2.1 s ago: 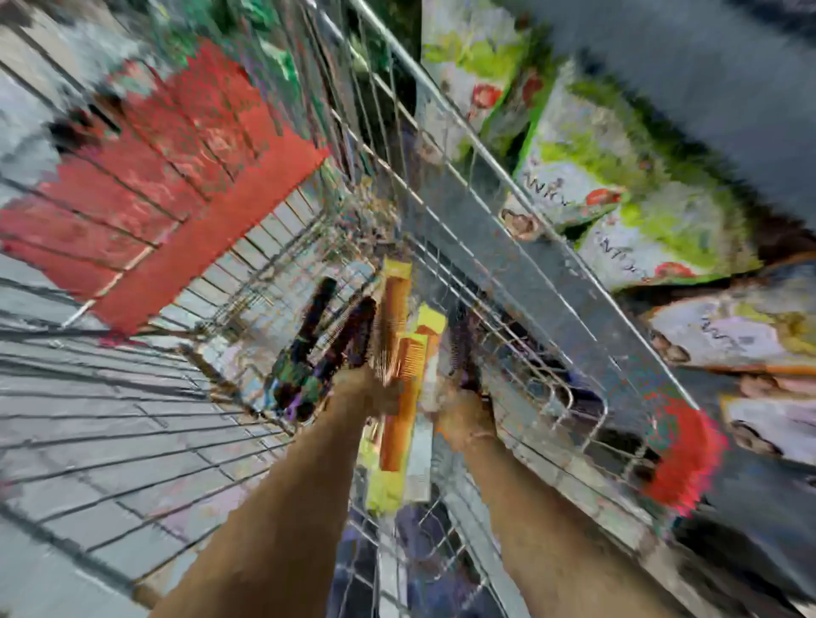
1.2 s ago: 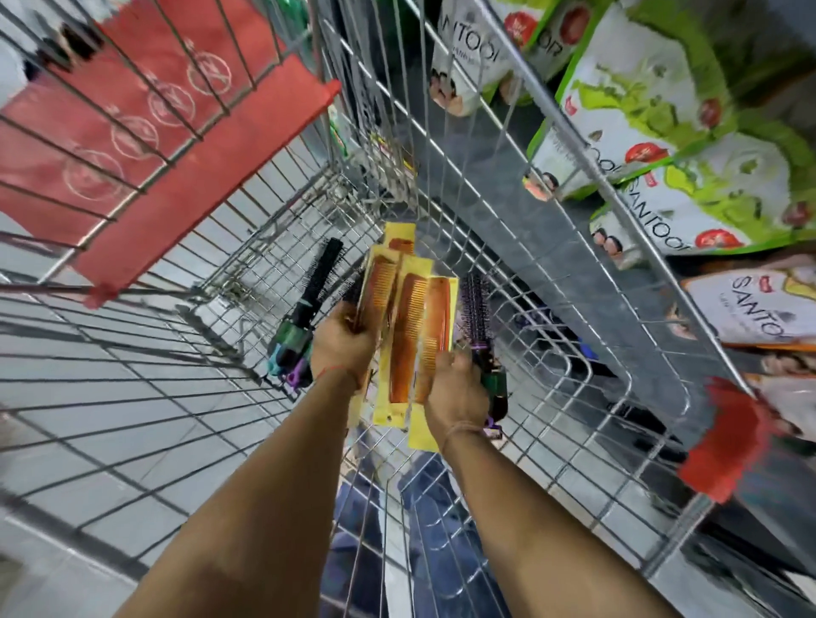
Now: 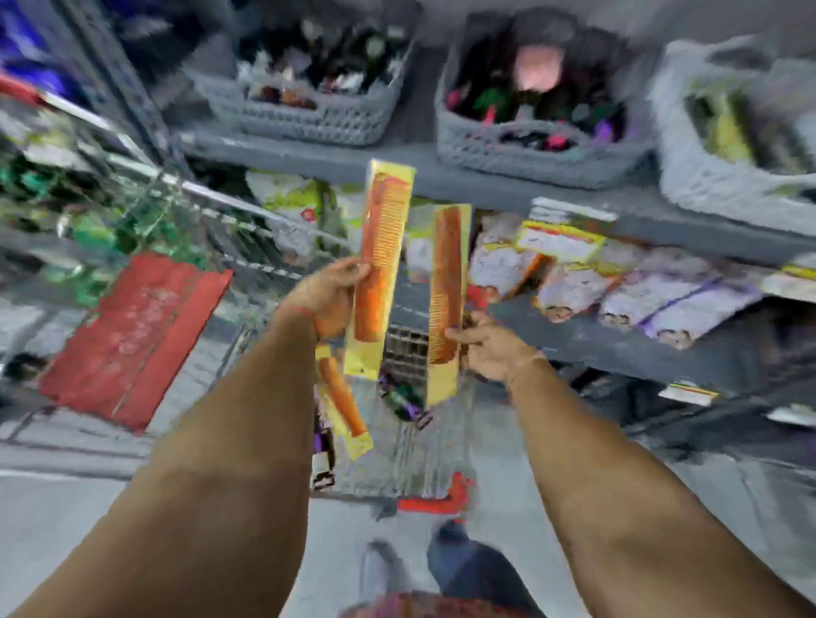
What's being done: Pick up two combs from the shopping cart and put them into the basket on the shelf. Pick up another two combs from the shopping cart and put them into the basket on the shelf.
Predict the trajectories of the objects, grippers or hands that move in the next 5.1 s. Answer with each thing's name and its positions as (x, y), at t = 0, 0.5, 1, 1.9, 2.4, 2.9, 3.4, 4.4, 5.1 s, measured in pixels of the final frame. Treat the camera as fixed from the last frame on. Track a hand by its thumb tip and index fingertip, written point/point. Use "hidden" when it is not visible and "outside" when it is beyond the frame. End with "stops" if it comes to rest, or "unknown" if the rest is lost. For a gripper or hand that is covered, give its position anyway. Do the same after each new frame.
orange comb in yellow pack: (379, 265) (712, 66) (690, 139) hidden hidden hidden hidden hidden (687, 126)
orange comb in yellow pack: (446, 297) outside (780, 152) hidden hidden hidden hidden hidden hidden
orange comb in yellow pack: (307, 355) (307, 355) (307, 355) (307, 355) (307, 355) (321, 371) (322, 365) (627, 35) (738, 127)
orange comb in yellow pack: (342, 399) (342, 399) (342, 399) (342, 399) (342, 399) (346, 358) (353, 352) outside outside
left hand: (381, 277)/(385, 270) (698, 65)/(721, 21) (701, 141)/(683, 133) (287, 274)/(283, 292) unknown
right hand: (441, 341)/(447, 321) outside (798, 154)/(788, 159) (364, 190)/(373, 188) unknown

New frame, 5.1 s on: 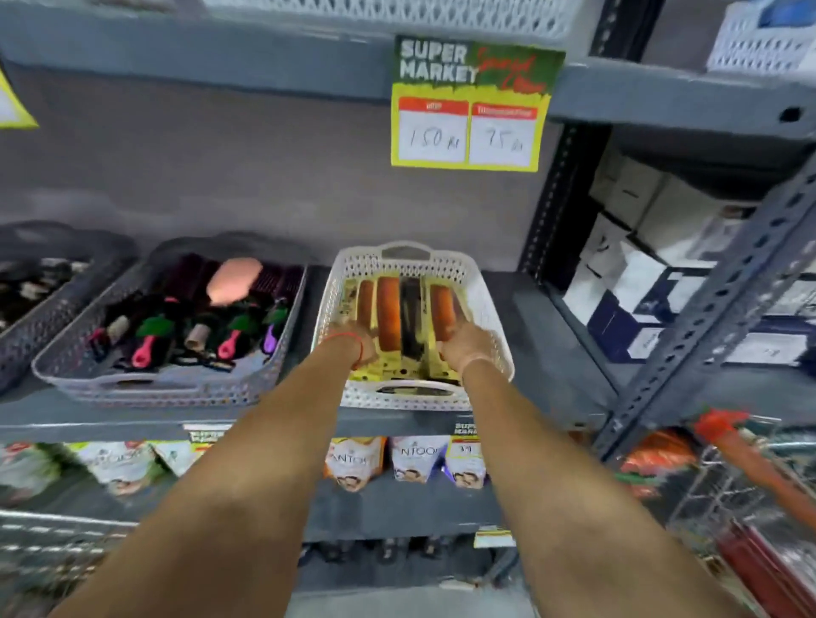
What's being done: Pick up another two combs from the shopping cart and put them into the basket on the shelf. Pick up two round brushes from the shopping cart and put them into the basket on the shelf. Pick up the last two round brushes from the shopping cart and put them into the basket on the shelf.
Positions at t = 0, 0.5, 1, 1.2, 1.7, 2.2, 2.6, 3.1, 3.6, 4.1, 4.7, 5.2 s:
purple round brush: outside outside outside outside outside outside outside (61, 325) (183, 276) (190, 324) hidden hidden
purple round brush: outside outside outside outside outside outside outside (117, 404) (285, 301) (235, 315) hidden hidden
left hand: (372, 350)/(373, 326) outside outside outside outside outside outside (11, 385)/(16, 385) (147, 289)/(137, 294) (137, 329)/(137, 316) outside outside
right hand: (451, 345)/(452, 336) (99, 309)/(109, 315) outside/(7, 599) outside outside/(103, 613) outside outside/(38, 615) (159, 420)/(152, 402) (291, 305)/(303, 296) (252, 320)/(256, 315) outside outside

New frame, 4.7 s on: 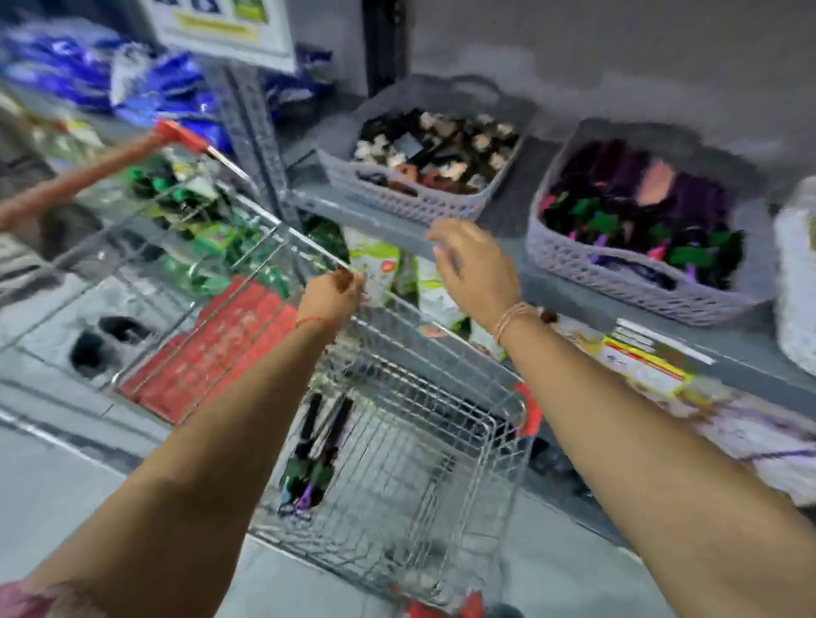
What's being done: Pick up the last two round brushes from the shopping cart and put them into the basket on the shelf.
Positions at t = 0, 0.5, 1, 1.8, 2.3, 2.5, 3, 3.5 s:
teal and black round brush: (302, 452) (302, 452) (301, 435) (330, 425) (336, 383) (400, 282) (648, 99) (638, 190)
purple round brush: (325, 459) (325, 459) (370, 426) (385, 420) (422, 377) (498, 296) outside (703, 222)
left hand: (362, 276)/(353, 302) (281, 422)/(271, 437) (285, 434)/(281, 447) (340, 444)/(330, 447) (349, 407)/(360, 398) (389, 308)/(406, 301) (618, 122)/(637, 139) (604, 196)/(571, 214)
right hand: (438, 248)/(430, 238) (387, 416)/(367, 406) (360, 417)/(350, 420) (392, 436)/(398, 421) (421, 420)/(434, 410) (483, 349)/(500, 340) (804, 192)/(802, 178) (715, 250)/(720, 262)

